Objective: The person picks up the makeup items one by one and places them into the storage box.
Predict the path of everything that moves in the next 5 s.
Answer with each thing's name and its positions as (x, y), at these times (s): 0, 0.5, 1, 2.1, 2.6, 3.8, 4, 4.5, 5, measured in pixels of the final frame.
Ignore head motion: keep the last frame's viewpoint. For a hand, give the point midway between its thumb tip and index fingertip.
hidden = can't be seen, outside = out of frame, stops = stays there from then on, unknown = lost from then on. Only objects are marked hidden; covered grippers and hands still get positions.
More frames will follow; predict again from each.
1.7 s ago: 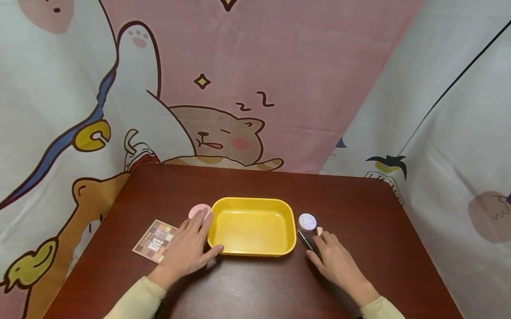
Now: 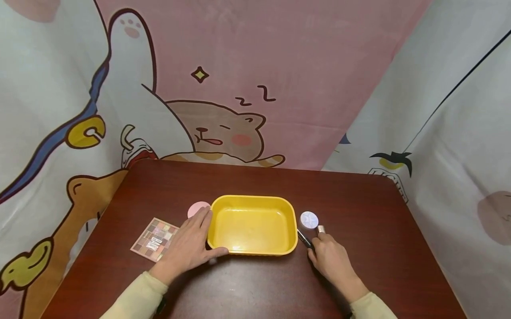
black makeup pencil: (307, 243) (307, 242) (308, 241) (309, 233) (302, 230) (288, 224) (286, 224) (283, 223) (281, 219)
right hand: (320, 251) (320, 251) (322, 249) (320, 239) (311, 237) (298, 229) (296, 229) (291, 228) (290, 230)

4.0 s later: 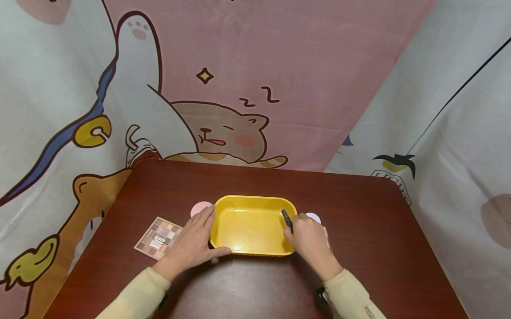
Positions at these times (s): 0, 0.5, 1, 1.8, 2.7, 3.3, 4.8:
black makeup pencil: (289, 224) (286, 224) (283, 219) (282, 218) (280, 218) (280, 219) (282, 233)
left hand: (229, 229) (228, 229) (226, 229) (227, 229) (227, 229) (226, 231) (219, 237)
right hand: (299, 230) (294, 229) (293, 230) (291, 231) (286, 233) (285, 234) (324, 225)

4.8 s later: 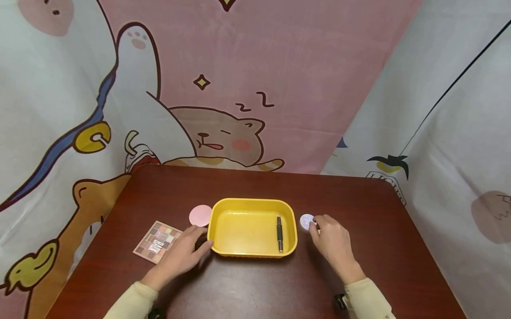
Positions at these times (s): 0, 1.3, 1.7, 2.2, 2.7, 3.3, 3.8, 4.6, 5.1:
small round lavender-white jar: (307, 222) (308, 223) (308, 222) (308, 221) (308, 216) (294, 213) (279, 215) (270, 218) (267, 219)
right hand: (320, 225) (315, 222) (313, 223) (313, 222) (315, 217) (298, 214) (283, 216) (275, 218) (273, 220)

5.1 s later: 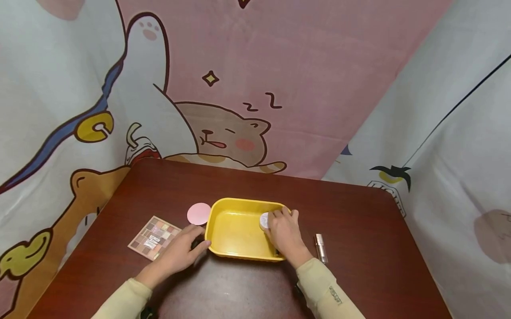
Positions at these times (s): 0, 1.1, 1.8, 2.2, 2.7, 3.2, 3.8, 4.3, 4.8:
metallic rose-gold lipstick: (321, 248) (321, 248) (321, 248) (320, 242) (320, 242) (318, 238) (315, 233) (308, 223) (304, 221)
right hand: (272, 223) (309, 220) (326, 228) (327, 236) (326, 244) (326, 243) (321, 237) (315, 229) (310, 225)

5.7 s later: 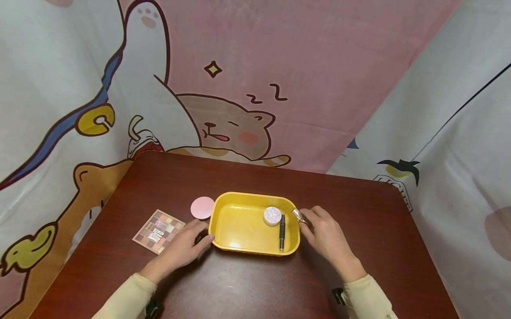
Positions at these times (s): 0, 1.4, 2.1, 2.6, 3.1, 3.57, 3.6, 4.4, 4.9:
metallic rose-gold lipstick: (303, 219) (276, 220) (271, 224) (269, 227) stops
right hand: (307, 219) (281, 222) (276, 225) (274, 229) (273, 232) (271, 232) (271, 232) (272, 228) (275, 227)

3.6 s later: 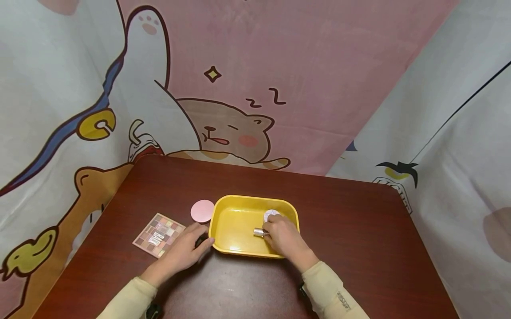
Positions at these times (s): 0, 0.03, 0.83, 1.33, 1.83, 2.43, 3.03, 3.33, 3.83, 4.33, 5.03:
left hand: (219, 240) (219, 240) (218, 241) (218, 239) (218, 240) (219, 241) (219, 241) (219, 241) (218, 240) (210, 225) (206, 217)
right hand: (271, 235) (271, 235) (272, 230) (275, 230) (283, 225) (292, 230) (296, 237) stops

